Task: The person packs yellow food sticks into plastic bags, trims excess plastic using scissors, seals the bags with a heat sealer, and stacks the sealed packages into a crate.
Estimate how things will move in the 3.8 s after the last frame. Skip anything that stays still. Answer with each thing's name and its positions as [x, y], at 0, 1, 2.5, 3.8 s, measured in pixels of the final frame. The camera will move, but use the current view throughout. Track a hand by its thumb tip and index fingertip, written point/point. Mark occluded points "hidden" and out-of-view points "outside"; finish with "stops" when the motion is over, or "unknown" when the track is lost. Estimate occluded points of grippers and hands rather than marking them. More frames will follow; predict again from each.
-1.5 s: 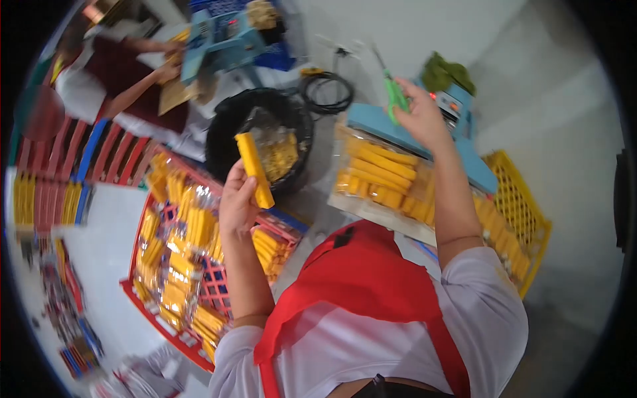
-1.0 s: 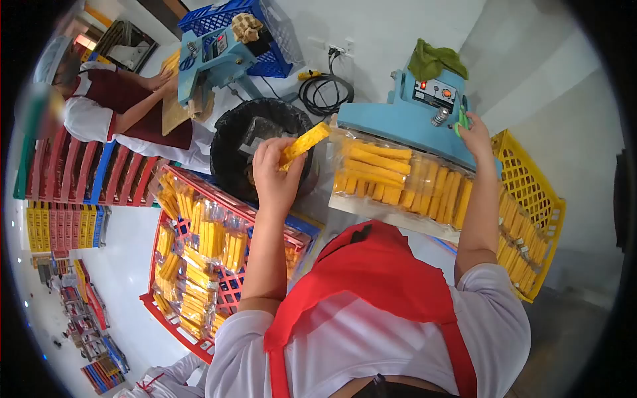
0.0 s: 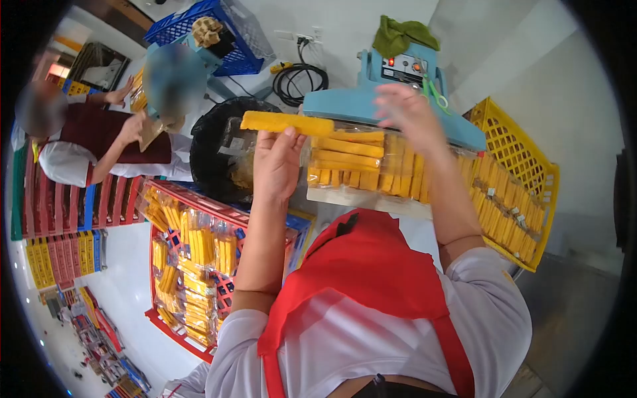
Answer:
yellow food stick: [287, 123] [395, 143] hidden hidden
clear bag of yellow sticks: [348, 151] [350, 152] [271, 187] [210, 174]
left hand: [288, 130]/[283, 116] [313, 133]/[317, 128] [239, 224]/[243, 171] [195, 202]/[170, 184]
right hand: [380, 102]/[376, 91] [438, 152]/[439, 150] [251, 153]/[236, 157] [235, 177]/[223, 162]

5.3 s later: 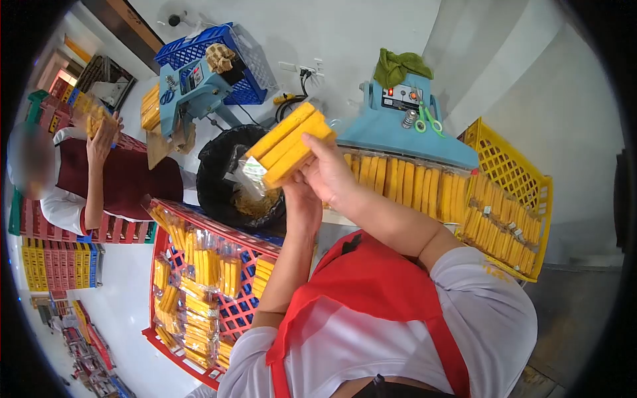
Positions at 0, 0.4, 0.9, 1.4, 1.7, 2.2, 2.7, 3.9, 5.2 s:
green-handled scissors: [426, 117] [426, 117] [420, 114] [427, 117] [345, 183] [323, 179] [322, 182] [362, 159] [423, 121]
clear bag of yellow sticks: [289, 145] [264, 142] [258, 146] [238, 154] [241, 148] [238, 149] [239, 149] [229, 164] [241, 169]
left hand: [278, 180]/[288, 151] [232, 152]/[245, 130] [242, 142]/[242, 134] [221, 152]/[226, 142] [221, 145]/[226, 134] [220, 146]/[224, 134] [222, 146]/[226, 136] [209, 165]/[214, 153] [226, 166]/[212, 159]
right hand: [309, 136]/[304, 127] [349, 145]/[353, 120] [421, 122]/[425, 113] [424, 130]/[422, 102] [377, 190]/[344, 173] [348, 191]/[323, 170] [344, 194]/[322, 172] [359, 176]/[356, 146] [346, 120]/[346, 96]

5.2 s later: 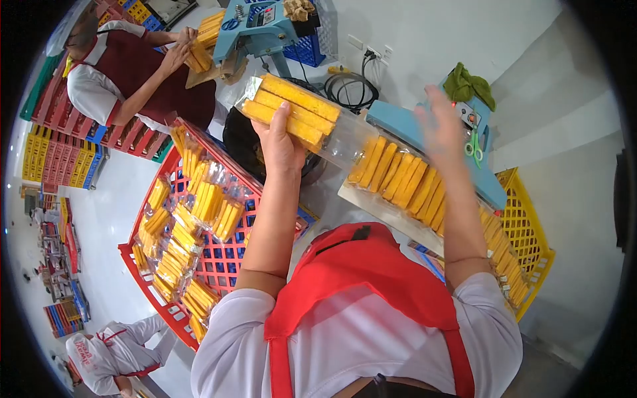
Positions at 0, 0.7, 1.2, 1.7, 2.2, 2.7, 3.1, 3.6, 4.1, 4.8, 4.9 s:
clear bag of yellow sticks: [296, 113] [225, 143] [257, 167] [232, 157] [237, 179] [211, 206] [201, 265] [240, 272] [238, 267] stops
clear bag of yellow sticks: [206, 201] [206, 201] [206, 201] [206, 201] [206, 201] [206, 201] [206, 201] [206, 201] [206, 201] [185, 183] [187, 180]
left hand: [283, 104]/[269, 92] [213, 138]/[205, 127] [219, 154]/[250, 136] [273, 176]/[198, 159] [200, 165]/[224, 143] [183, 205]/[200, 179] [193, 274]/[206, 266] [246, 285]/[240, 274] [202, 224]/[195, 219] [191, 189]/[175, 179] [189, 193]/[178, 176]
right hand: [418, 110]/[427, 89] [321, 147]/[313, 132] [252, 131]/[238, 122] [254, 136]/[243, 134] [207, 142]/[211, 138] [200, 164]/[204, 151] [209, 272]/[196, 252] [261, 276]/[246, 272] [267, 246]/[263, 237] [271, 194]/[271, 186] [256, 174]/[256, 180]

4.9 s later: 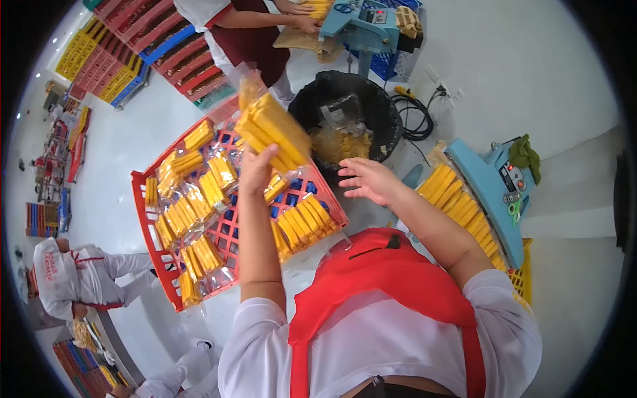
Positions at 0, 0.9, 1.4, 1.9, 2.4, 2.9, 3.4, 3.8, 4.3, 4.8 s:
clear bag of yellow sticks: [273, 132] [371, 163] [432, 210] [427, 135] [411, 155] [374, 165] [318, 182] [280, 184] [314, 197] [306, 183]
left hand: [277, 146]/[266, 123] [405, 198]/[332, 138] [446, 237]/[404, 158] [424, 148]/[396, 92] [386, 122]/[407, 114] [362, 146]/[386, 144] [291, 150]/[328, 147] [265, 168]/[275, 155] [308, 178]/[318, 182] [287, 177]/[281, 167]
right hand: [351, 158]/[342, 163] [408, 153]/[374, 144] [447, 163]/[414, 152] [472, 184]/[459, 135] [418, 145]/[417, 96] [359, 131]/[353, 144] [379, 125]/[383, 96] [299, 177]/[295, 150] [315, 219]/[318, 191] [336, 224]/[333, 214]

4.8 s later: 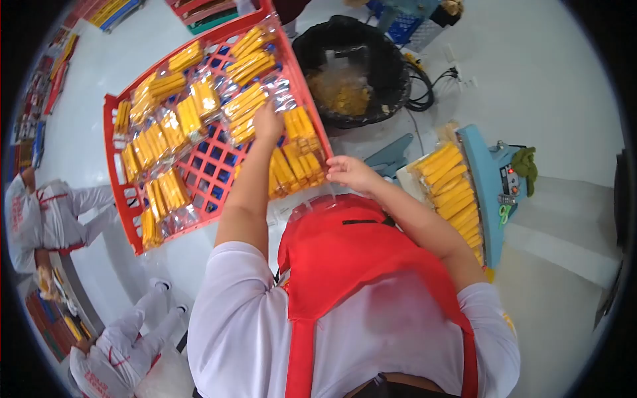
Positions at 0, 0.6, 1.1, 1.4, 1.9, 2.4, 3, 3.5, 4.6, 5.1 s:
clear bag of yellow sticks: [247, 112] [256, 96] [468, 101] [581, 165] [607, 214] [452, 127] [515, 128] [538, 140] [458, 157] [455, 115]
left hand: [279, 114]/[275, 101] [239, 110]/[235, 112] [229, 71]/[227, 57] [359, 133]/[241, 45] [382, 109]/[306, 15] [393, 86]/[394, 83] [401, 72]/[382, 36] [419, 104]/[411, 55] [381, 88]/[409, 91] [364, 65]/[372, 52]
right hand: [328, 177]/[326, 165] [348, 167]/[343, 159] [333, 91]/[292, 104] [351, 68]/[310, 68] [420, 130]/[404, 64] [410, 117]/[412, 87] [436, 114]/[420, 82] [451, 119]/[423, 90] [390, 79]/[375, 81] [418, 75]/[386, 55]

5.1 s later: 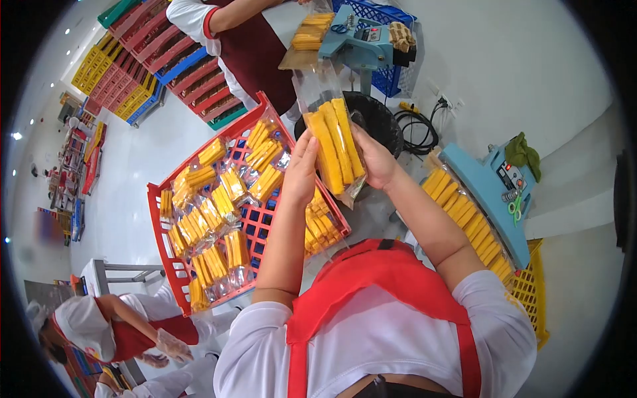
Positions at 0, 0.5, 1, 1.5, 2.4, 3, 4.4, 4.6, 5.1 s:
clear bag of yellow sticks: [334, 145] [304, 194] [279, 206] [282, 216] [304, 216] hidden hidden hidden hidden
left hand: [311, 137]/[320, 124] [302, 213]/[296, 161] [272, 222]/[265, 186] [278, 224]/[280, 219] [318, 170]/[325, 167] [464, 197]/[467, 181] [440, 187]/[436, 176] stops
right hand: [350, 127]/[329, 122] [316, 208]/[299, 168] [293, 219]/[276, 183] [332, 217]/[323, 194] [456, 262]/[455, 258] [474, 234]/[493, 227] [462, 206]/[474, 199] [463, 206]/[475, 198] [467, 199]/[471, 196]

